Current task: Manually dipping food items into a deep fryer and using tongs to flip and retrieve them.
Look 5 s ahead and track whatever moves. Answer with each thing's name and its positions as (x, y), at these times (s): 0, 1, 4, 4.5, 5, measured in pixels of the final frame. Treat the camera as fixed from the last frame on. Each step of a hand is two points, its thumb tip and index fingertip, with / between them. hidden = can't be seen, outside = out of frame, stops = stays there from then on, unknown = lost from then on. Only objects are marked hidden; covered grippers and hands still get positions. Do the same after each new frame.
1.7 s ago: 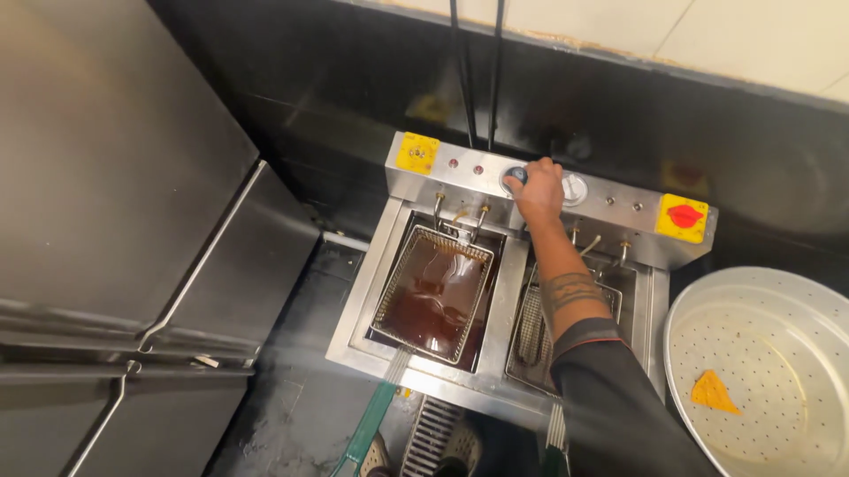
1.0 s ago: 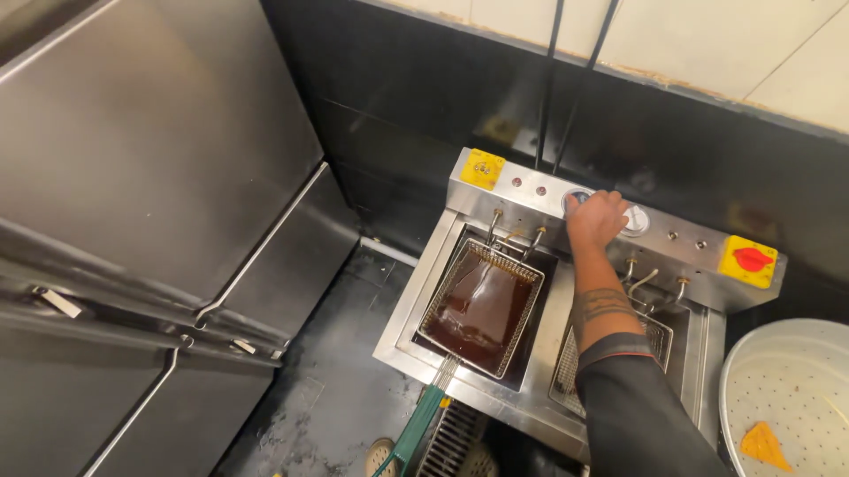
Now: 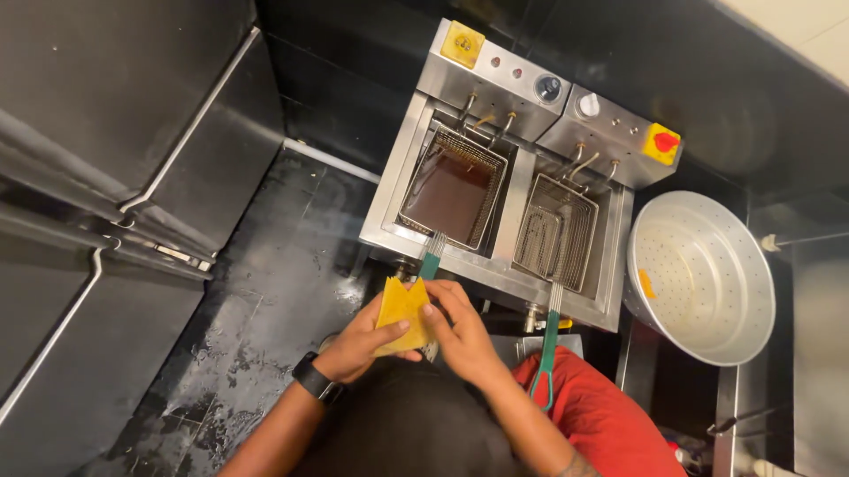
bunch of yellow tortilla triangles: (403, 317) (415, 313) (451, 185) stops
left hand: (403, 319)/(417, 291) (392, 326)/(426, 308) unknown
right hand: (425, 310)/(418, 291) (422, 301)/(417, 294) (501, 193)/(497, 197) (697, 338)/(692, 334) (731, 409)/(719, 421)

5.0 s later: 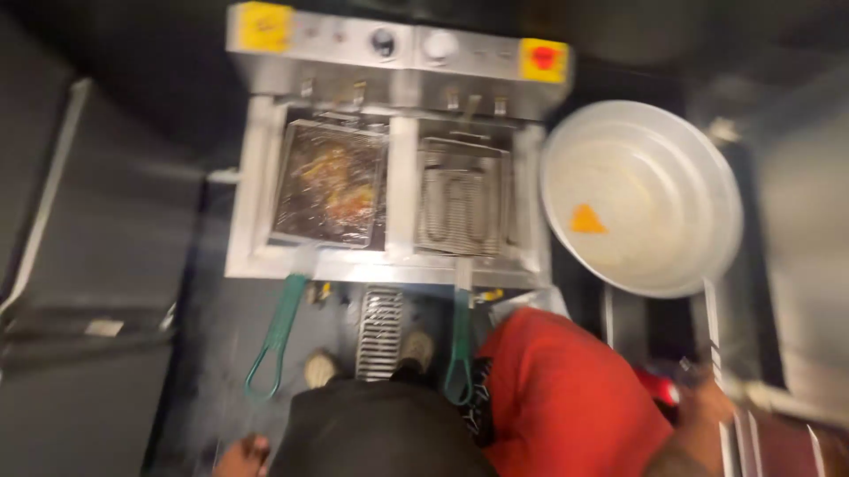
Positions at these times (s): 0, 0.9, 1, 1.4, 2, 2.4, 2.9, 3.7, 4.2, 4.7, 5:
bunch of yellow tortilla triangles: (337, 186) (337, 186) (337, 186) (337, 186) (311, 200) (303, 210) (318, 203) (319, 200) (313, 199) (320, 210) (323, 206)
metal tongs: hidden (697, 385) (653, 387) (469, 308) (307, 237) (304, 234) (334, 221) (328, 206) (301, 208) (324, 243) (310, 222)
left hand: (270, 441)/(269, 449) (234, 457)/(237, 449) (233, 459)/(235, 450) (224, 462)/(227, 459) outside outside outside/(234, 472) outside outside outside outside
right hand: (714, 361)/(706, 375) (666, 387)/(648, 401) (624, 395)/(610, 416) (459, 327)/(464, 323) (342, 252)/(369, 246) (347, 239)/(356, 235) (366, 246)/(388, 234) (344, 207)/(362, 219) (329, 214)/(338, 214) (361, 259)/(377, 236) (342, 238)/(364, 222)

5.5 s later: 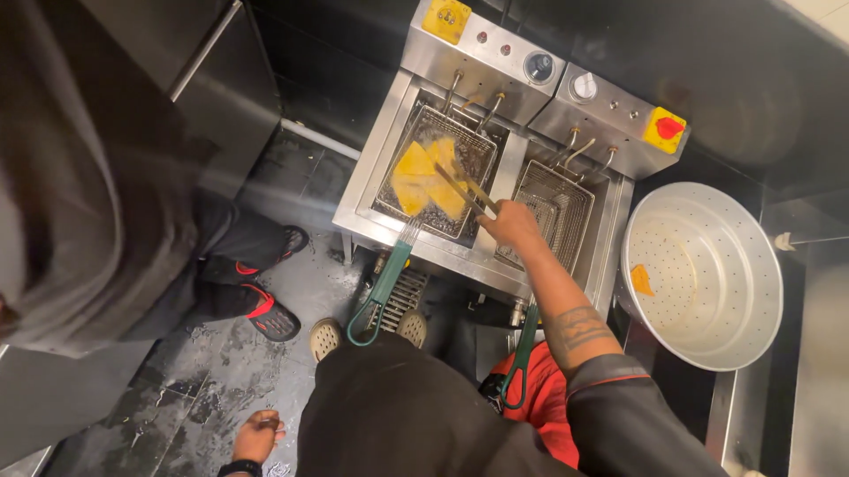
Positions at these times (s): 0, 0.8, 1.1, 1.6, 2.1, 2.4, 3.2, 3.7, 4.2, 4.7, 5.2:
metal tongs: (472, 195) (476, 195) (476, 197) (467, 216) (486, 222) (493, 204) (473, 222) (458, 231) (466, 232) (493, 208) (494, 206)
left hand: (276, 415)/(279, 412) (273, 398)/(275, 393) (274, 397)/(276, 393) (273, 397)/(275, 392) (275, 396)/(277, 391) (274, 394)/(277, 390) (274, 408)/(276, 405) (274, 395)/(276, 390) (277, 389)/(280, 384) (275, 391)/(278, 388) (274, 400)/(275, 395)
right hand: (479, 217)/(496, 214) (475, 224)/(494, 218) (477, 227)/(495, 222) (475, 246)/(491, 233) (496, 252)/(503, 238) (497, 237)/(500, 239) (491, 246)/(501, 227) (479, 259)/(492, 241) (489, 251)/(494, 242) (507, 241)/(506, 231) (497, 236)/(499, 235)

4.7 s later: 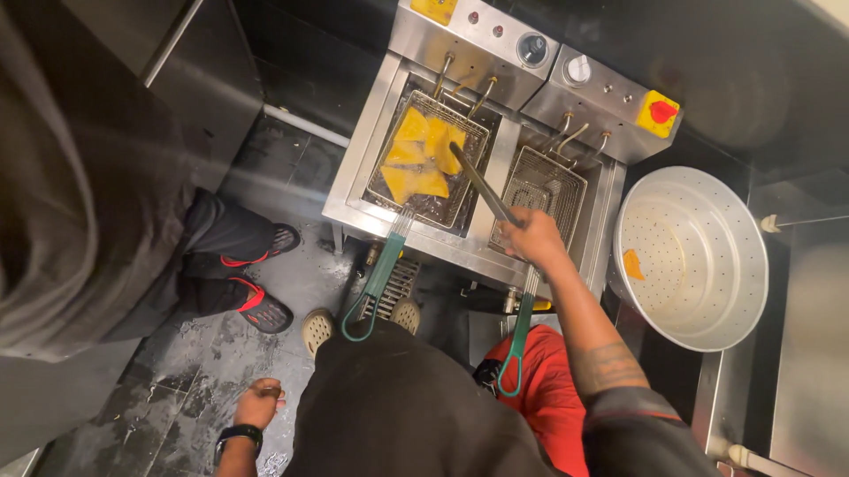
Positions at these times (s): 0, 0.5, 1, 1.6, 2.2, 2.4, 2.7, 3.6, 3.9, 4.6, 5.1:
metal tongs: (487, 192) (488, 190) (461, 209) (484, 188) (458, 185) (463, 179) (462, 180) (480, 187) (442, 178) (463, 175) (461, 173)
right hand: (502, 225)/(501, 215) (492, 220)/(494, 219) (496, 230)/(491, 215) (501, 222)/(498, 212) (473, 209)/(487, 200) (476, 206)/(488, 196) (475, 210)/(487, 198) (492, 220)/(505, 197) (467, 208)/(466, 183) (477, 202)/(475, 194) (469, 201)/(482, 191)

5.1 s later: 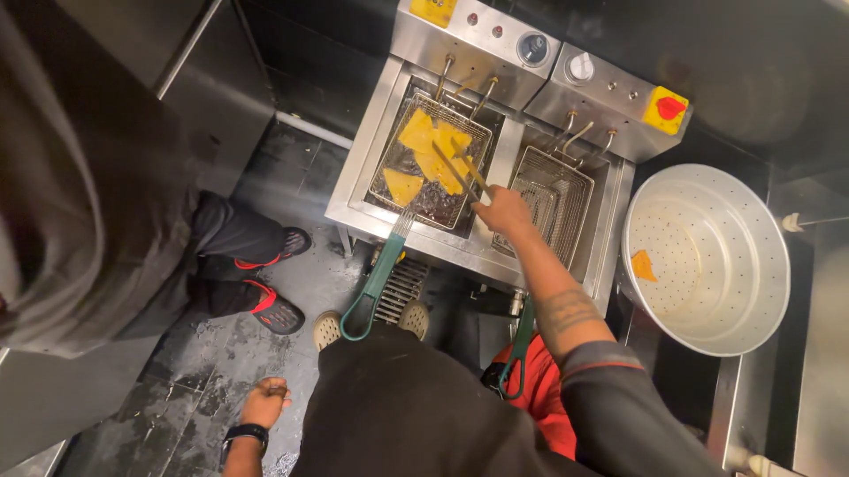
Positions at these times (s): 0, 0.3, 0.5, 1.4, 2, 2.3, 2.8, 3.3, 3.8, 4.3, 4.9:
bunch of yellow tortilla triangles: (430, 155) (426, 157) (421, 157) (430, 151) (435, 153) (426, 162) (422, 160) (425, 160) (427, 165) (430, 159) (433, 175)
metal tongs: (467, 176) (467, 175) (467, 179) (463, 209) (466, 190) (461, 189) (460, 197) (463, 204) (461, 211) (447, 192) (467, 194)
left hand: (283, 386)/(285, 381) (283, 393)/(284, 388) (284, 399)/(286, 395) (286, 388)/(288, 384) (285, 385)/(288, 381) (282, 388)/(284, 384) (282, 387)/(284, 383) (281, 379)/(284, 376) (282, 383)/(283, 381) (257, 361)/(275, 365) (278, 381)/(282, 376)
right hand: (474, 203)/(488, 194) (476, 206)/(490, 198) (481, 215)/(493, 197) (488, 234)/(485, 217) (479, 220)/(489, 205) (475, 224)/(485, 206) (480, 230)/(490, 212) (485, 237)/(496, 217) (485, 242)/(494, 221) (469, 215)/(474, 199) (481, 231)/(494, 212)

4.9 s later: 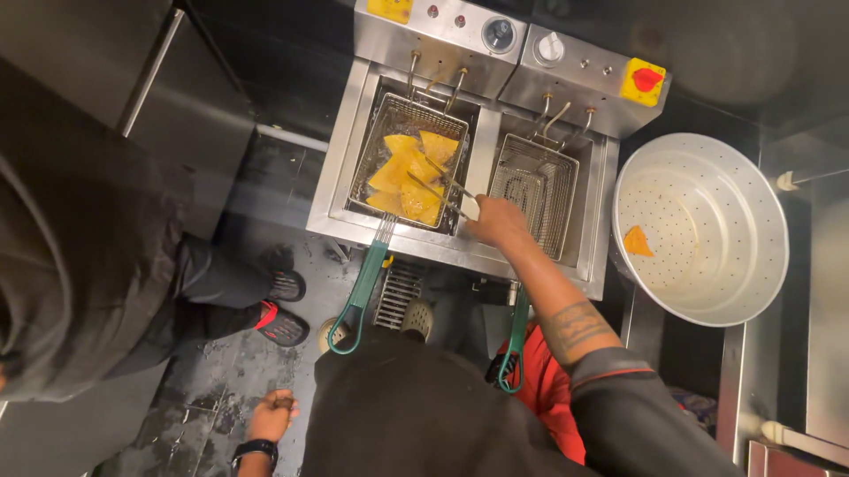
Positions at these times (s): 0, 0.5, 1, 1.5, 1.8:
metal tongs: (448, 189) (453, 184) (459, 199) (449, 195) (454, 215)
right hand: (467, 225)/(479, 205) (469, 213)/(481, 192) (473, 226)/(482, 200) (469, 231)/(479, 209) (476, 245)/(483, 215)

